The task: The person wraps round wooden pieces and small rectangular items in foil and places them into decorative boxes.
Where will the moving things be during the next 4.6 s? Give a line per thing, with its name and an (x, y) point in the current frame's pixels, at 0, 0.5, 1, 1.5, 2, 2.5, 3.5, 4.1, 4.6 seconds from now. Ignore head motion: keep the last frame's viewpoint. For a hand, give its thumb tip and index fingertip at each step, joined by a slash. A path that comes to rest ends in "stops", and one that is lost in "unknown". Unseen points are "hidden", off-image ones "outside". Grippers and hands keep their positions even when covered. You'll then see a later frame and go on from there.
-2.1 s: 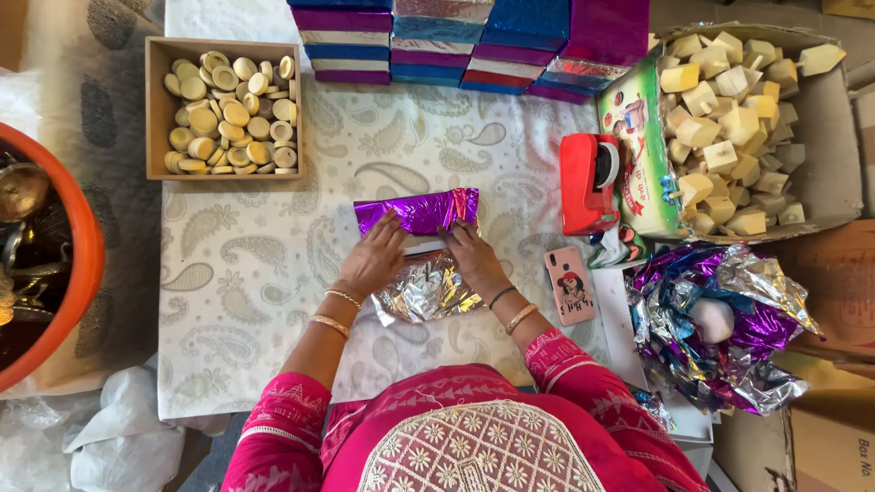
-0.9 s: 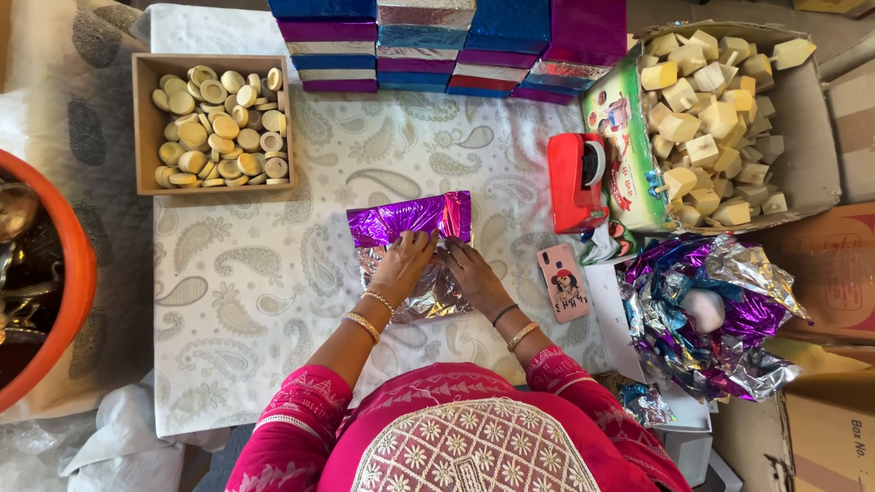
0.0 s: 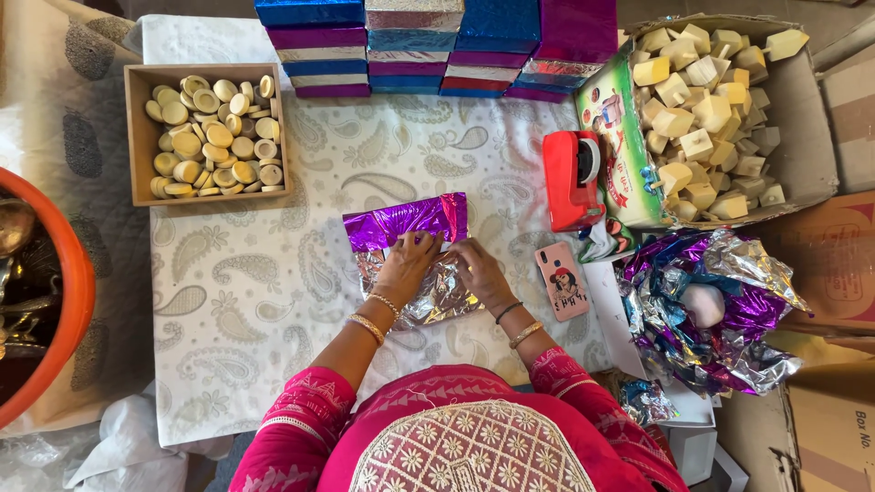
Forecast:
left hand: (429, 267)/(440, 231) (427, 263)/(441, 231) (423, 262)/(443, 229) (414, 261)/(440, 230) stops
right hand: (460, 261)/(452, 248) (471, 262)/(453, 239) (527, 272)/(522, 261) (592, 228)/(594, 218) (592, 197)/(593, 196) (592, 210)/(600, 203) (468, 229)/(470, 227) (444, 233)/(450, 229) (444, 236)/(454, 233)

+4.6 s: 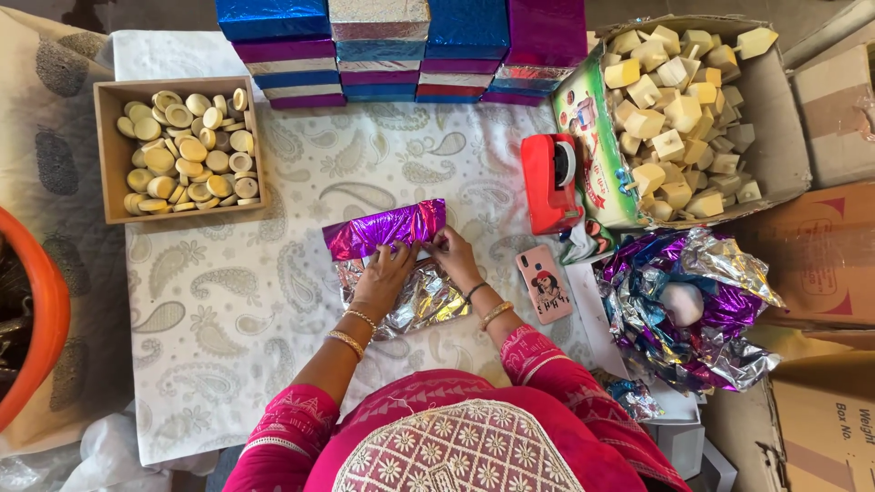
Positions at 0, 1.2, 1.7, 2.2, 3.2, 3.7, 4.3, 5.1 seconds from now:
small box in purple foil wrapping: (392, 261) (390, 252) (387, 242) (378, 250) (383, 245) stops
left hand: (393, 274)/(415, 240) (409, 271)/(402, 235) (390, 275)/(377, 227) (333, 262)/(327, 250) (376, 245)/(378, 241) (373, 229)/(368, 221) (384, 256)/(393, 238) (393, 255)/(393, 228)
right hand: (424, 246)/(435, 243) (436, 272)/(430, 262) (417, 236)/(417, 229) (407, 234)/(410, 229) (408, 231)/(412, 223) (406, 221)/(409, 214) (402, 223)/(409, 213) (434, 215)/(436, 207)

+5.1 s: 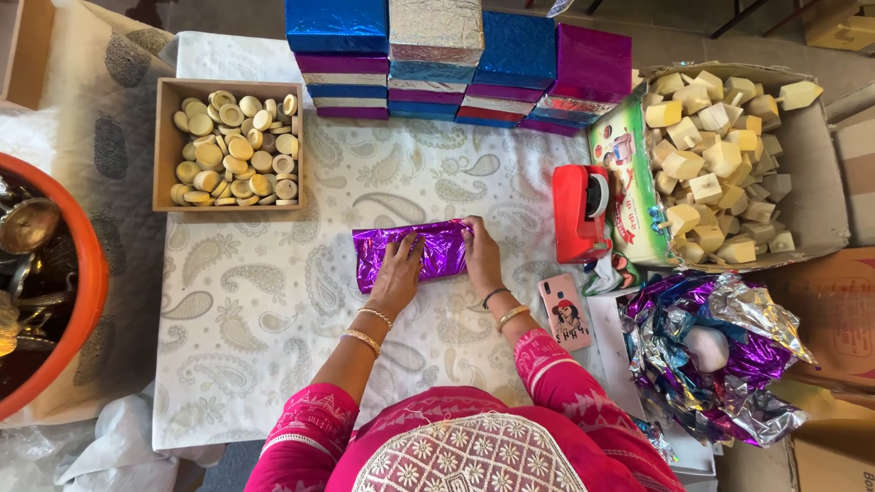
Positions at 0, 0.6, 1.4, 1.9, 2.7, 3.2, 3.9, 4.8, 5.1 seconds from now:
left hand: (419, 264)/(422, 237) (419, 264)/(422, 238) (418, 264)/(420, 235) (416, 262)/(419, 235) (416, 265)/(422, 237) (411, 268)/(418, 238) (410, 270)/(417, 236) (413, 254)/(416, 228) (413, 246)/(414, 224)
right hand: (464, 228)/(466, 220) (491, 234)/(493, 223) (599, 230)/(602, 232) (607, 240)/(609, 235) (583, 254)/(582, 258) (436, 230)/(439, 228) (421, 228)/(423, 213) (472, 239)/(472, 232) (467, 268)/(466, 263)

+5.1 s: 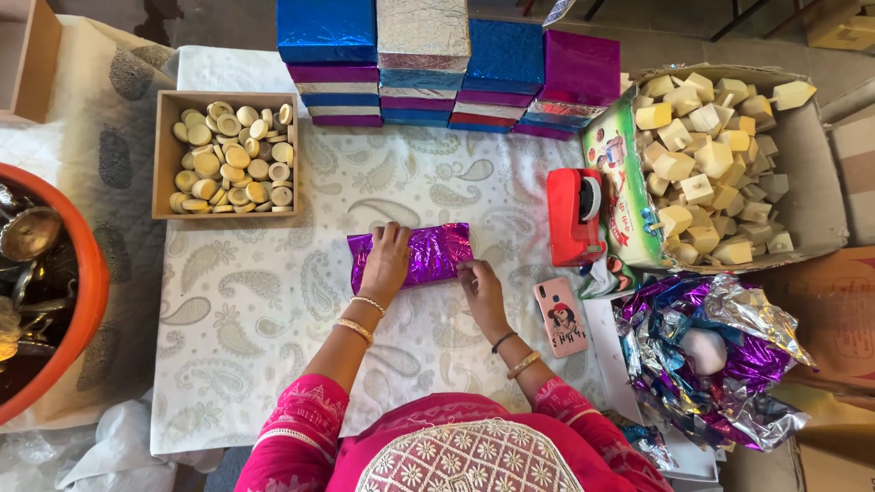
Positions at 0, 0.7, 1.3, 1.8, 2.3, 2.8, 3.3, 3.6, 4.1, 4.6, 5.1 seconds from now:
small box in purple foil wrapping: (412, 257) (412, 258) (421, 262) (436, 253) (431, 264) stops
left hand: (408, 251)/(409, 230) (402, 260)/(406, 239) (406, 261)/(395, 240) (417, 273)/(406, 238) (413, 276)/(406, 245) (424, 262)/(413, 248) (420, 256)/(415, 250) (417, 248)/(412, 244) (408, 251)/(414, 246) (450, 323)/(453, 312) (434, 286)/(443, 259)
right hand: (462, 273)/(460, 267) (439, 248)/(429, 235) (454, 296)/(459, 286) (458, 255)/(464, 238) (445, 262)/(452, 239) (444, 254)/(456, 243) (446, 252)/(458, 244) (449, 254)/(458, 242) stops

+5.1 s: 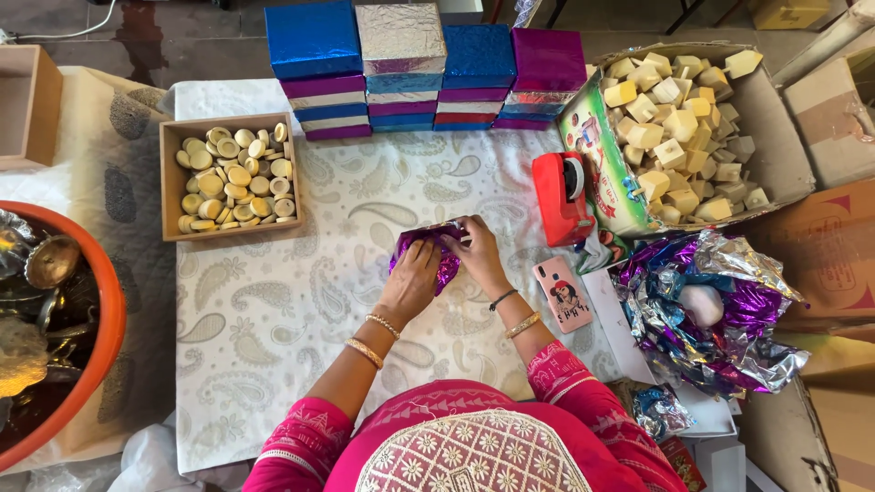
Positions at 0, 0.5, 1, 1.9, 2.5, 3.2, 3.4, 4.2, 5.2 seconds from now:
left hand: (431, 273)/(437, 245) (435, 269)/(441, 243) (432, 265)/(441, 241) (428, 263)/(432, 228) (423, 247)/(430, 228) (418, 223)/(424, 218) (405, 236)/(393, 214) (407, 253)/(395, 241) (409, 264)/(415, 248)
right hand: (443, 237)/(452, 225) (447, 235)/(456, 217) (463, 219)/(469, 211) (447, 247)/(443, 232) (432, 258)/(428, 245) (433, 255)/(430, 248) (432, 256)/(427, 244) (427, 257)/(414, 235) (434, 240)/(426, 224)

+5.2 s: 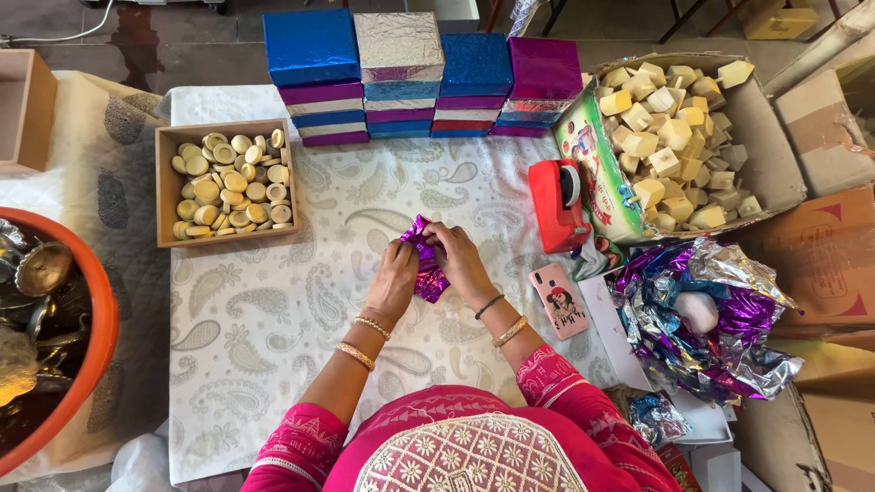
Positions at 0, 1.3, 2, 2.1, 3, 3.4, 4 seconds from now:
left hand: (409, 271)/(415, 255) (404, 257)/(409, 238) (411, 236)/(412, 226) (410, 236)/(412, 230) (418, 243)/(417, 237) (425, 255)/(422, 237) (423, 259)/(422, 250)
right hand: (434, 248)/(427, 232) (439, 234)/(438, 217) (434, 229)/(428, 222) (434, 229)/(428, 224) (432, 239)/(431, 231) (437, 245)/(434, 238) (440, 265)/(433, 249)

